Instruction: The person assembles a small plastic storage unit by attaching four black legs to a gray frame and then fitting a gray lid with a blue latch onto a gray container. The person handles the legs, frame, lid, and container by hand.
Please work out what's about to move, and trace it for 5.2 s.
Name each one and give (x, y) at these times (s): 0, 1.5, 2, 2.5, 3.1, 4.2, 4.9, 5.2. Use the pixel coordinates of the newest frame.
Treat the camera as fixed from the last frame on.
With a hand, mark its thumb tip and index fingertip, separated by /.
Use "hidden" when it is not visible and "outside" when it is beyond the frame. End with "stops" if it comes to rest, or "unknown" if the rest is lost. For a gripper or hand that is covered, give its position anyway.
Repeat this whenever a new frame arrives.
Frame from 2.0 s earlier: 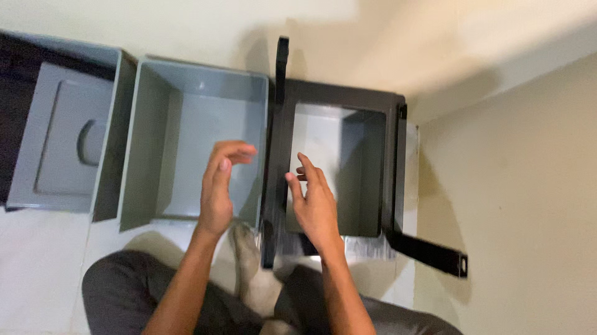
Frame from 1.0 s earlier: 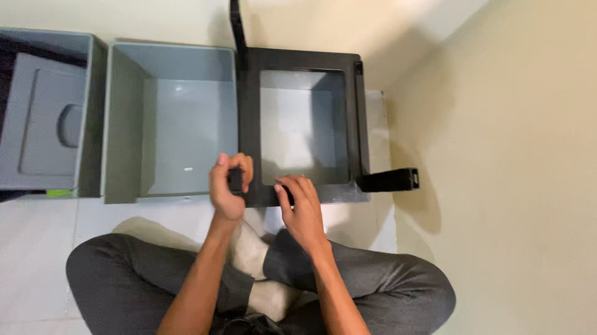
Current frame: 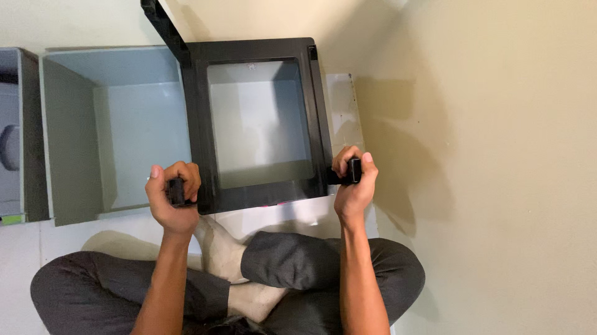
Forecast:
left hand: (155, 168)/(184, 194) (128, 64)/(119, 46) (166, 25)/outside (161, 22)/outside (111, 159)/(108, 141) outside outside outside
right hand: (369, 154)/(345, 170) (233, 139)/(226, 126) (191, 132)/(183, 107) (193, 133)/(185, 107) (210, 180)/(215, 169) outside (10, 244)/outside (11, 240)/outside

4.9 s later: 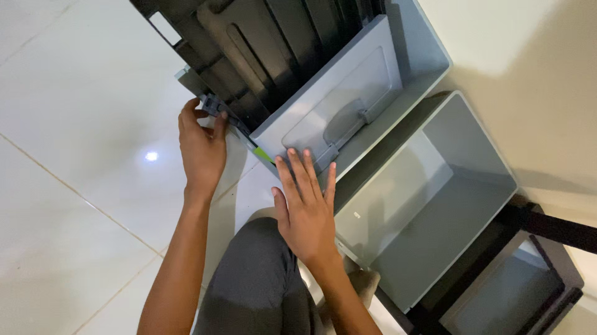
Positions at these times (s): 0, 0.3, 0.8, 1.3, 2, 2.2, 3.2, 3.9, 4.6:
black plastic leg: (227, 117) (224, 120) (204, 124) (268, 207) outside outside outside outside outside
left hand: (222, 115)/(198, 100) (219, 115)/(207, 113) (182, 131)/(165, 138) (215, 206)/(190, 200) outside/(516, 323) outside outside outside outside
right hand: (276, 190)/(279, 158) (276, 185)/(280, 155) (281, 195)/(287, 168) (323, 250)/(347, 211) outside outside outside outside outside

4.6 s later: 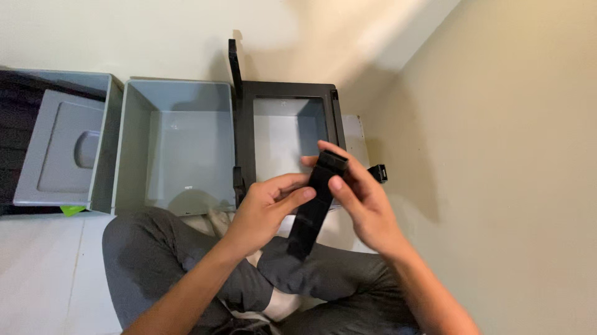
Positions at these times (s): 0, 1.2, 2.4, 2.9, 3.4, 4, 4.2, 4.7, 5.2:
black plastic leg: (315, 205) (341, 84) (339, 89) (336, 90) (337, 92) (338, 95) (339, 99) stops
left hand: (308, 191)/(319, 181) (234, 77)/(223, 67) (240, 80)/(231, 76) (240, 81)/(232, 77) (239, 83)/(231, 78) (241, 86)/(231, 76) (242, 89)/(239, 87) stops
right hand: (334, 180)/(324, 147) (338, 78)/(342, 65) (331, 90)/(338, 69) (327, 94)/(334, 74) (327, 95)/(335, 78) (331, 94)/(337, 81) (332, 94)/(332, 92) (332, 96)/(330, 93) (328, 98)/(329, 95)

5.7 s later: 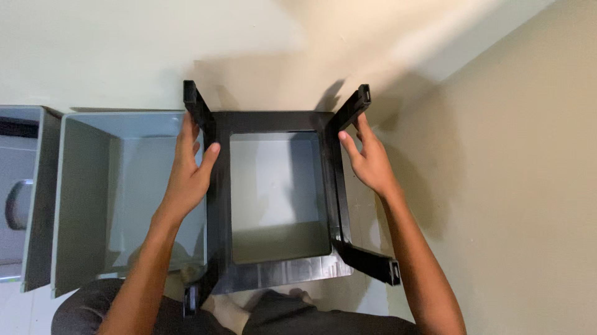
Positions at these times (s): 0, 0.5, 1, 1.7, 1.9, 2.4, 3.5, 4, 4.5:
left hand: (215, 145)/(190, 111) (185, 241)/(228, 248) (202, 246)/(229, 285) (206, 246)/(230, 278) (190, 231)/(224, 248) (225, 124)/(201, 108) (222, 126)/(209, 115) (175, 247)/(236, 249) (198, 264)/(231, 286)
right hand: (342, 134)/(359, 104) (424, 217)/(376, 224) (405, 236)/(397, 270) (398, 235)/(384, 259) (394, 219)/(378, 236) (369, 111)/(388, 85) (365, 124)/(376, 97) (439, 213)/(390, 225) (414, 238)/(402, 268)

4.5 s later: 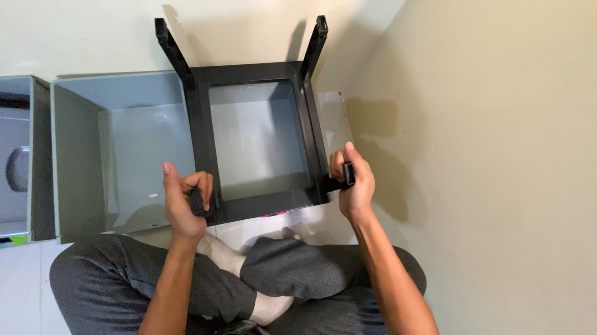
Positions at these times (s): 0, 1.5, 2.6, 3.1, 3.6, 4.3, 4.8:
gray lid with recessed handle: (14, 169) (14, 169) (14, 169) (14, 169) (7, 165) outside outside
left hand: (160, 170)/(196, 203) (143, 256)/(156, 220) outside outside outside outside outside
right hand: (351, 144)/(346, 175) (207, 249)/(201, 229) (29, 269)/(19, 254) (38, 253)/(26, 236) (38, 252)/(28, 235) (23, 258)/(20, 242) (38, 240)/(54, 207)

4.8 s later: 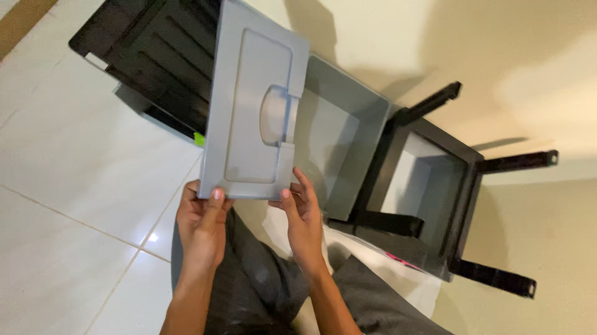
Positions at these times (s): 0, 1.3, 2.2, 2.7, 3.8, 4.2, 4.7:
gray lid with recessed handle: (254, 104) (310, 153) (294, 199) (269, 245) (267, 209) (265, 183) (264, 197)
left hand: (217, 191)/(216, 183) (281, 218)/(264, 191) (281, 223)/(242, 187) (229, 227)/(185, 181) (203, 209)/(177, 184) (186, 219)/(175, 188) (177, 215)/(171, 196)
right hand: (285, 191)/(294, 168) (332, 222)/(341, 200) (359, 246)/(360, 223) (343, 256)/(337, 234) (340, 209)/(338, 196) (347, 226)/(357, 188) (351, 221)/(355, 194)

